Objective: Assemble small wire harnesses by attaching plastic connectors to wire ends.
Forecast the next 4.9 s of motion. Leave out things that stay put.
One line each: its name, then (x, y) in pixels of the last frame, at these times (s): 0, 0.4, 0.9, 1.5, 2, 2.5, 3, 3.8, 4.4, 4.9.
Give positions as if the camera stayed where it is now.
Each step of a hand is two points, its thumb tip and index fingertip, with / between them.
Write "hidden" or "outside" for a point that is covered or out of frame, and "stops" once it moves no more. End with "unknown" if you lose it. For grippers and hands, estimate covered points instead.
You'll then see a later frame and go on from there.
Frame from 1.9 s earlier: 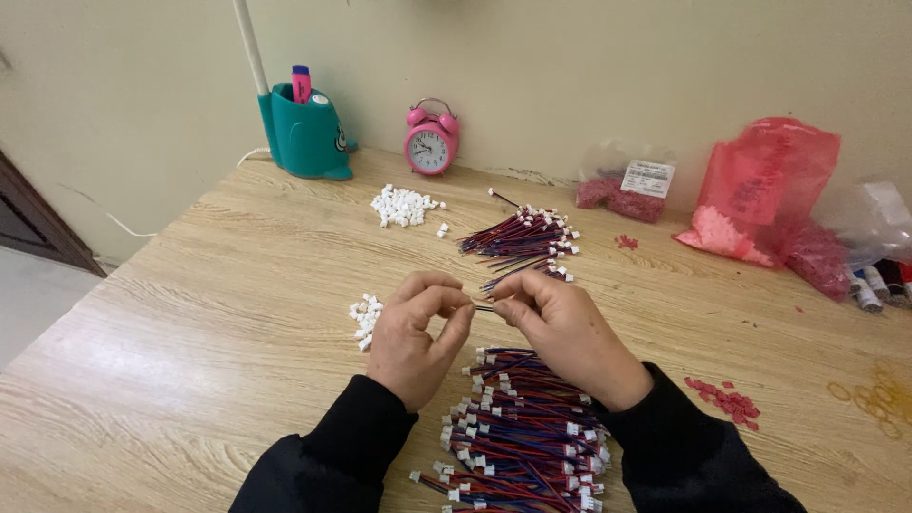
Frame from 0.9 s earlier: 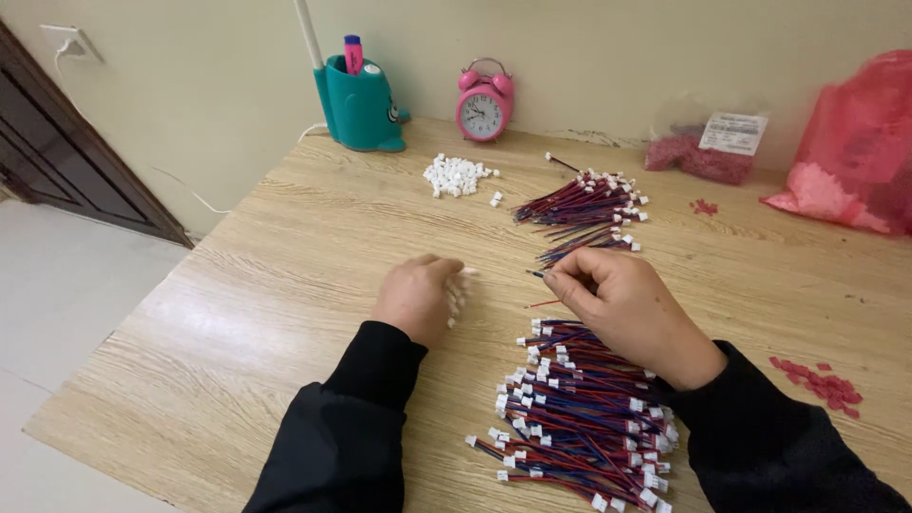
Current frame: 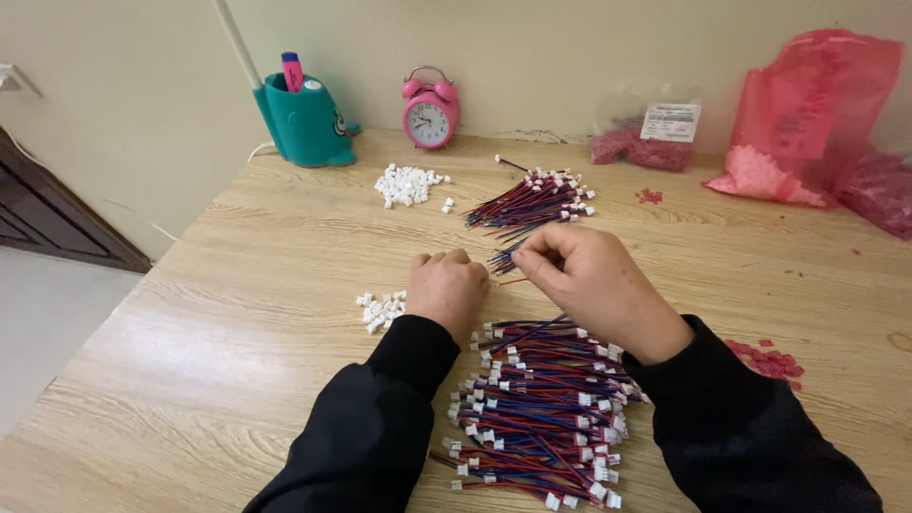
red, blue and black wire harness: (522, 266) (501, 293) (500, 292) (501, 293) (501, 293) (502, 295) (502, 297) (501, 295) stops
left hand: (487, 283)/(481, 279) (471, 283)/(465, 268) (467, 291)/(471, 277) (471, 295)/(472, 281) (473, 294)/(472, 274) (475, 298)/(473, 275) (480, 300)/(476, 277) (476, 295)/(479, 280) (477, 294)/(482, 283) (479, 295)/(485, 285)
right hand: (520, 253)/(518, 264) (500, 289)/(505, 302) (500, 290)/(505, 301) (501, 291)/(511, 302) (502, 291)/(510, 301) (502, 293)/(512, 304) (501, 293)/(511, 304) (500, 294)/(508, 302) stops

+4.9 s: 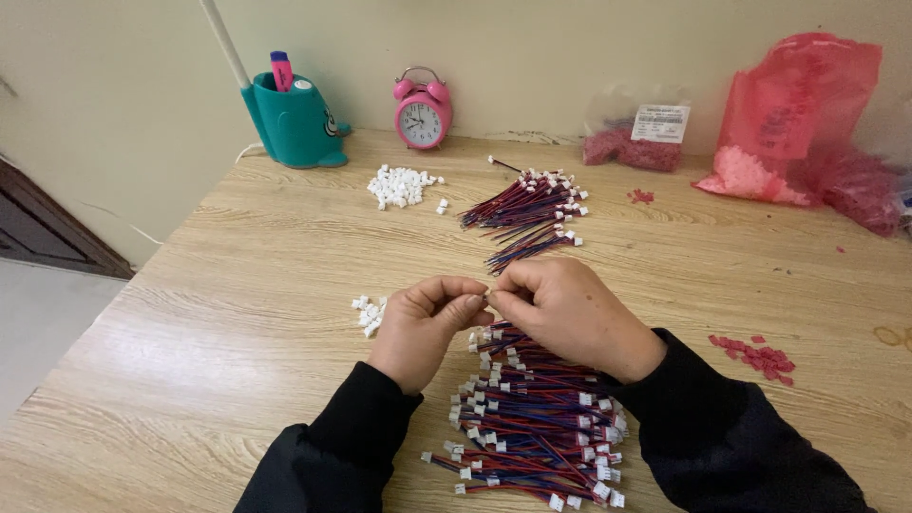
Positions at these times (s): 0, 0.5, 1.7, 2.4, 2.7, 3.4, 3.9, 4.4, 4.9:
red, blue and black wire harness: (493, 298) (492, 293) (488, 296) (487, 294) (485, 296) (487, 296) (481, 292) (473, 288) (485, 289)
small white plastic connector: (482, 296) (471, 288) (474, 294) (473, 292) (475, 294) (476, 295) (469, 289) stops
left hand: (476, 298)/(482, 287) (464, 284)/(472, 280) (466, 288)/(475, 287) (465, 289)/(474, 283) (467, 291)/(476, 287) (471, 293)/(471, 278) (462, 287)/(459, 268) stops
right hand: (495, 295)/(502, 306) (493, 286)/(491, 290) (490, 301)/(501, 301) (490, 301)/(501, 299) (490, 300)/(499, 301) (487, 297)/(490, 307) (485, 286)/(476, 283) (464, 306)/(462, 308) (485, 297)/(489, 299)

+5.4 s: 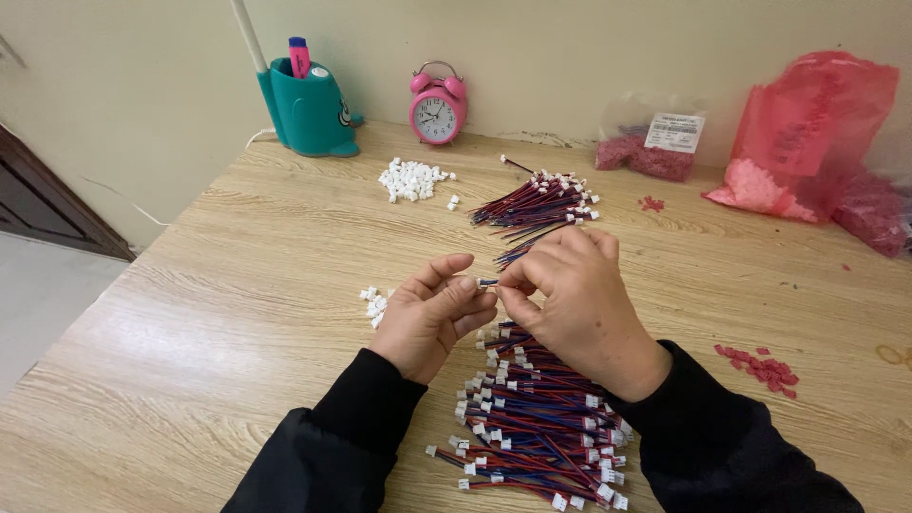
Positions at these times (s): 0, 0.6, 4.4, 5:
red, blue and black wire harness: (496, 285) (495, 288) (566, 355) (566, 355)
small white plastic connector: (477, 284) (480, 285) (518, 362) (518, 362)
red, blue and black wire harness: hidden hidden (586, 243) (561, 286)
left hand: (470, 283)/(468, 263) (473, 285)/(471, 265) (476, 385)/(502, 336) (560, 294)/(559, 289)
right hand: (504, 287)/(510, 292) (500, 288)/(508, 295) (594, 248)/(590, 262) (570, 294)/(566, 298)

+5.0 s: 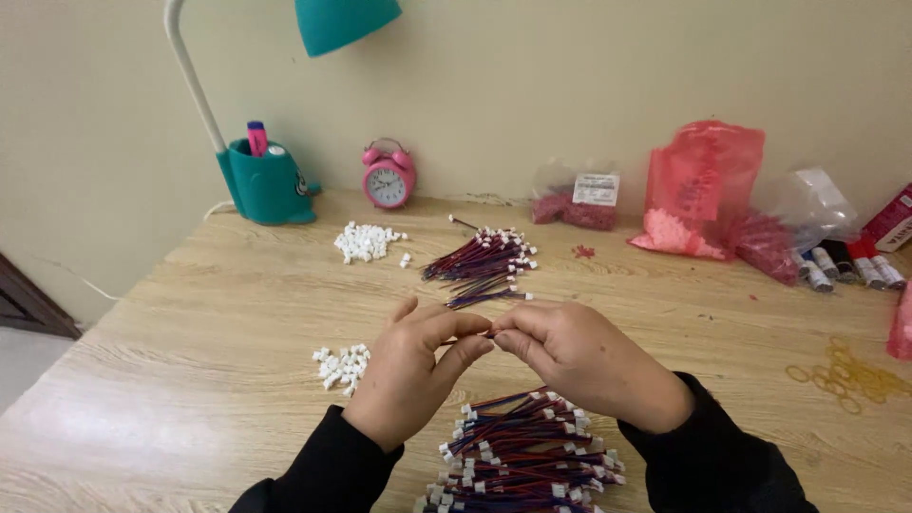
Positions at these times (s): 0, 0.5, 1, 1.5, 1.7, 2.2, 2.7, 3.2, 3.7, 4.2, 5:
red, blue and black wire harness: (490, 333) (474, 330) (465, 346) (472, 329) (471, 331) (463, 331) (464, 322) (465, 327) (467, 317) (463, 328) (473, 331)
left hand: (488, 341)/(488, 337) (441, 334)/(443, 334) (456, 350)/(458, 353) (467, 338)/(466, 320) (469, 334)/(469, 324) (455, 330)/(463, 336) (459, 327)/(459, 326) (454, 325)/(461, 330) (449, 325)/(453, 314) (447, 323)/(454, 315) (440, 323)/(447, 325)
right hand: (497, 340)/(497, 344) (509, 330)/(514, 331) (472, 341)/(471, 338) (483, 324)/(482, 340) (477, 329)/(476, 343) (467, 337)/(467, 347) (471, 330)/(474, 345) (470, 331)/(474, 344) (478, 323)/(478, 331) (473, 330)/(472, 331) (492, 320)/(482, 321)

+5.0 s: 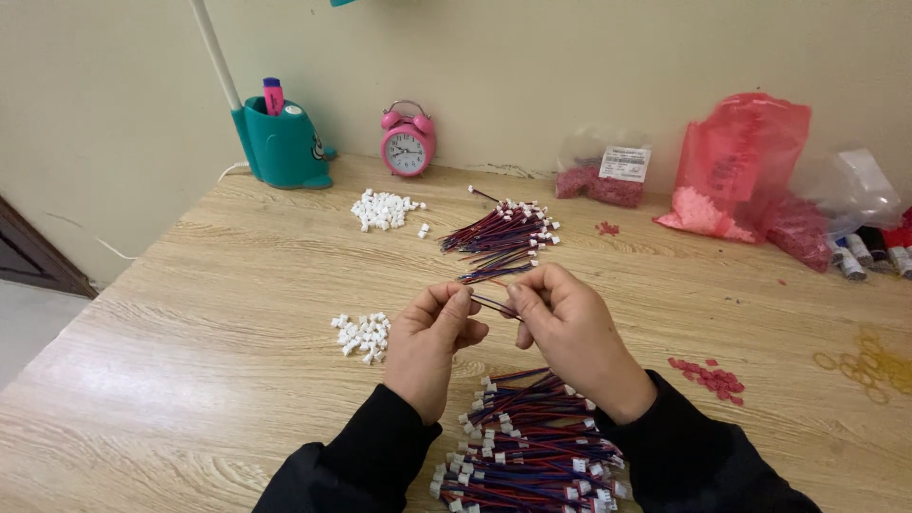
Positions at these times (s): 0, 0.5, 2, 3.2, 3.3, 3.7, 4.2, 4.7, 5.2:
red, blue and black wire harness: (497, 302) (489, 302) (490, 325) (494, 334) (495, 335) (490, 337) stops
small white plastic connector: hidden hidden hidden hidden hidden (437, 325) (471, 328) stops
left hand: (463, 293)/(469, 295) (476, 298)/(480, 294) (453, 343)/(459, 329) (456, 334)/(456, 322) (458, 349)/(457, 338) (447, 357)/(442, 352) (464, 334)/(469, 320) (458, 322)/(460, 303) (462, 330)/(467, 310)
right hand: (518, 291)/(508, 292) (494, 300)/(480, 301) (495, 322)/(486, 323) (490, 320)/(482, 327) stops

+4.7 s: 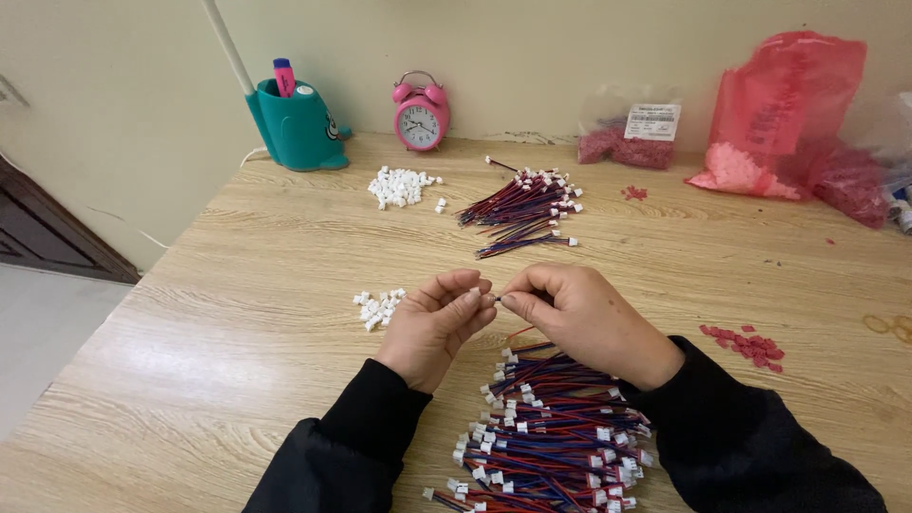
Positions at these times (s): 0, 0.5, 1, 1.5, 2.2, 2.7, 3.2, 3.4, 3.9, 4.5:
left hand: (477, 296)/(478, 277) (481, 304)/(486, 284) (486, 306)/(489, 284) (492, 310)/(489, 286) (488, 310)/(483, 285) (489, 307)/(481, 280) (490, 307)/(476, 266) (493, 311)/(482, 270) (491, 307)/(480, 267) (476, 296)/(467, 262)
right hand: (508, 294)/(499, 301) (508, 297)/(502, 304) (510, 298)/(511, 308) (514, 299)/(526, 311) (510, 304)/(524, 314) (510, 303)/(511, 310) (504, 305)/(508, 312) (500, 309)/(506, 318) (506, 304)/(504, 313) (492, 302)/(488, 305)

